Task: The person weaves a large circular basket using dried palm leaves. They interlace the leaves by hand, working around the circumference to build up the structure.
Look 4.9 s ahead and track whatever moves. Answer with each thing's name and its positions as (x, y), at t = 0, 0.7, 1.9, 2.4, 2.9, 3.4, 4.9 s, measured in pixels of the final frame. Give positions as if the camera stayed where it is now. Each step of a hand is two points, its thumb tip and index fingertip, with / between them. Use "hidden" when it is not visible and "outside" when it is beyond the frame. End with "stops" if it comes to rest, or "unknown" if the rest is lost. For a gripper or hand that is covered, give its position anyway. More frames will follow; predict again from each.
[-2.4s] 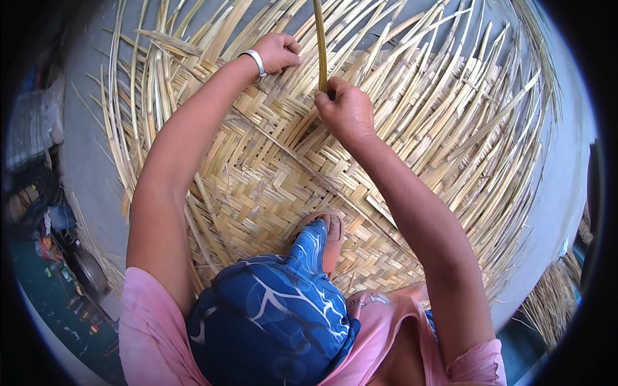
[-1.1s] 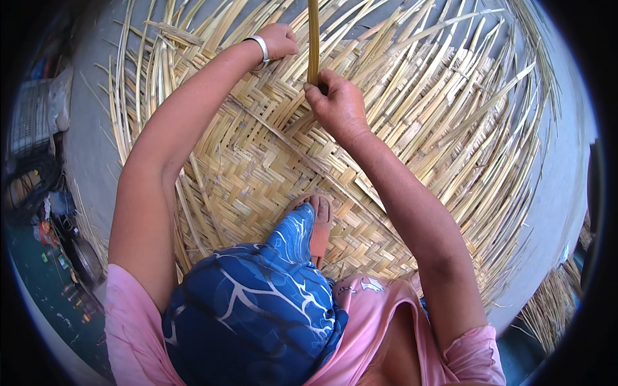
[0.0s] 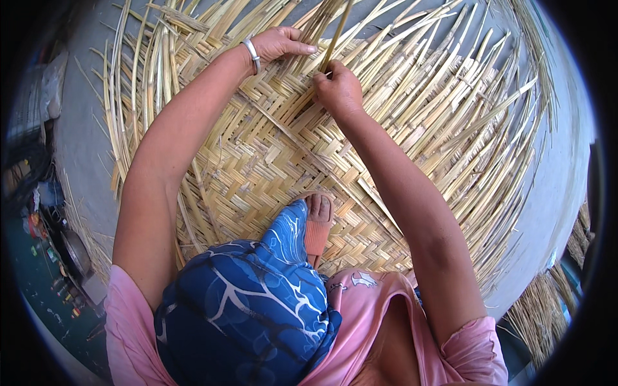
green-yellow leaf strip: (328, 58) (291, 68) (333, 67) (306, 65) (276, 60) (266, 43) (295, 51)
left hand: (314, 50)/(315, 49) (270, 45)/(272, 41) (318, 55)/(317, 52) (289, 38)/(293, 33) (249, 40)/(251, 33) (240, 22)/(245, 18) (281, 32)/(282, 24)
right hand: (317, 74)/(320, 71) (312, 84)/(314, 76) (325, 78)/(325, 79) (314, 83)/(316, 75) (318, 84)/(314, 79) (269, 51)/(274, 55) (284, 51)/(290, 52)

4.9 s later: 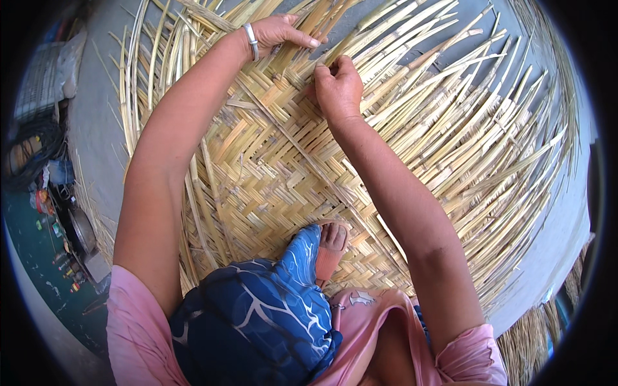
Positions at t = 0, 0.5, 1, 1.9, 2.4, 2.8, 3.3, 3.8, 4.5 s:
green-yellow leaf strip: (330, 68) (333, 66) (334, 67) (299, 60) (261, 36) (262, 34) (283, 31) (292, 36) (269, 43)
left hand: (318, 45)/(319, 32) (326, 46)/(323, 39) (324, 53)/(321, 37) (264, 23)/(265, 17) (226, 18)/(228, 11) (242, 16)/(245, 10) (275, 29)/(268, 22) (276, 30)/(274, 23) (251, 12)/(255, 7)
right hand: (319, 66)/(324, 67) (321, 69)/(326, 74) (321, 69)/(327, 74) (313, 75)/(318, 68) (276, 60)/(273, 47) (263, 39)/(274, 43) (276, 34)/(286, 35) (283, 34)/(293, 37) (275, 40)/(279, 37)

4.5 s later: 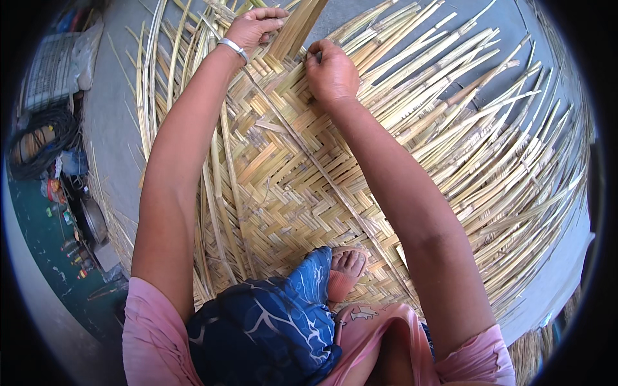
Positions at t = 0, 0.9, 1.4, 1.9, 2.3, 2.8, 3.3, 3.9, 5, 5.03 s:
green-yellow leaf strip: (301, 56) (294, 67) (294, 67) hidden hidden hidden hidden hidden hidden hidden
long thin tan leaf strip: (336, 190) (326, 187) (390, 230) (443, 258) (427, 282) (388, 276) stops
wide pale green leaf strip: (408, 268) (408, 268) (408, 268) (408, 268) (408, 268) (417, 285) (419, 252) (402, 180) (464, 185) (464, 186)
left hand: (283, 20)/(287, 14) (254, 33)/(242, 18) (409, 249)/(402, 242) (428, 215)/(427, 213) (389, 214)/(382, 214) (367, 244)/(362, 248) (408, 205)/(404, 205) (315, 53)/(310, 59) (389, 130)/(384, 116) (389, 130)/(385, 114)
right hand: (309, 55)/(313, 51) (334, 195)/(333, 173) (396, 230)/(401, 221) (447, 269)/(444, 261) (439, 290)/(444, 286) (416, 283)/(418, 278) (430, 269)/(432, 264) (434, 263)/(435, 262) (450, 231)/(449, 229) (450, 232)/(449, 229)

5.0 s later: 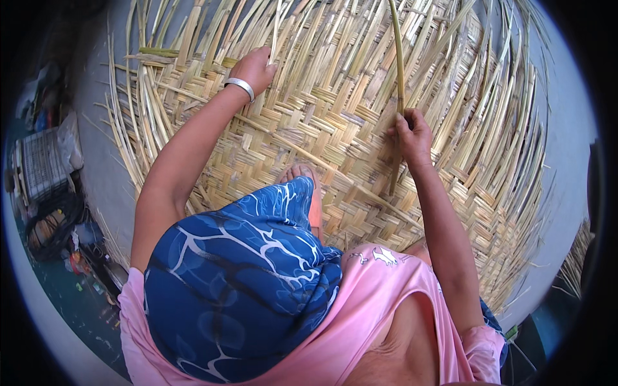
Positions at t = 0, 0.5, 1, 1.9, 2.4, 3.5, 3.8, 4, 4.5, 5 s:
wide pale green leaf strip: (401, 82) (400, 82) (418, 82) (406, 86) (375, 75) (342, 75) (360, 72) (354, 62) (334, 55) (262, 55)
left hand: (275, 65)/(268, 57) (287, 52)/(282, 54) (307, 31)/(301, 55) (322, 46)/(330, 54) (331, 62)/(332, 61) (333, 62)/(334, 61) (335, 35)/(343, 43) (334, 34)/(341, 47) (314, 33)/(318, 31) (262, 49)/(264, 52)
right hand: (397, 116)/(397, 116) (397, 117)/(397, 117) (403, 111)/(403, 112) (393, 111)/(394, 110) (363, 97)/(367, 96) (322, 106)/(335, 103) (341, 91)/(342, 96) (340, 82)/(339, 84) (351, 85)/(354, 85) (351, 95)/(357, 95)

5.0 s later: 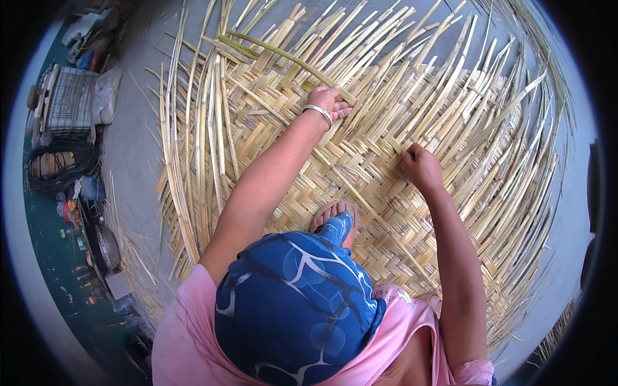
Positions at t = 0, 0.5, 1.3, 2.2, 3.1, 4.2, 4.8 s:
wide pale green leaf strip: (338, 91) (338, 96) (343, 89) (362, 91) (342, 88) (319, 77) (333, 76)
left hand: (338, 85)/(338, 88) (336, 90)/(332, 92) (337, 59)/(342, 65) (359, 86)/(352, 82) (334, 67)/(337, 65) (297, 57)/(303, 54) (332, 63)/(322, 56)
right hand: (404, 153)/(408, 154) (408, 155)/(410, 156) (345, 101)/(350, 103) (357, 104)/(361, 106) (346, 106)/(348, 98) (320, 84)/(323, 85) (326, 82)/(333, 82)

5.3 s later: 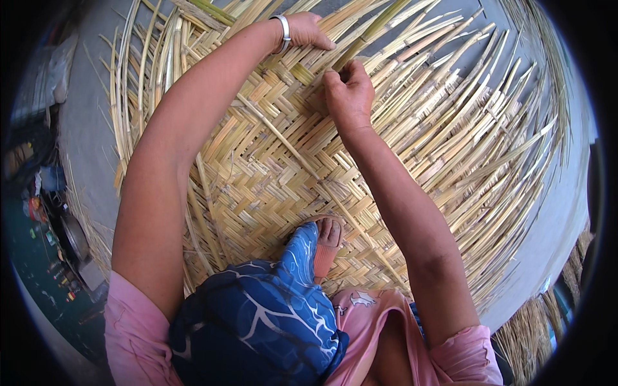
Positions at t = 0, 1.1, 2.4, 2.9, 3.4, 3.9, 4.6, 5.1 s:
wide pale green leaf strip: (340, 65) (287, 57) (287, 26) (291, 24) (292, 27) (288, 25) (285, 29) (278, 35)
left hand: (336, 48)/(330, 33) (244, 17)/(245, 12) (286, 3)/(285, 2) (283, 15)/(282, 17) (271, 18)/(267, 20) (260, 9)/(265, 8) (275, 18)/(273, 9) (276, 17)/(282, 14)
right hand: (329, 72)/(335, 73) (319, 71)/(316, 67) (275, 28)/(282, 33) (276, 29)/(282, 33) (279, 30)/(284, 35) (278, 32)/(284, 36) (278, 32)/(286, 36) (273, 39)/(277, 29)

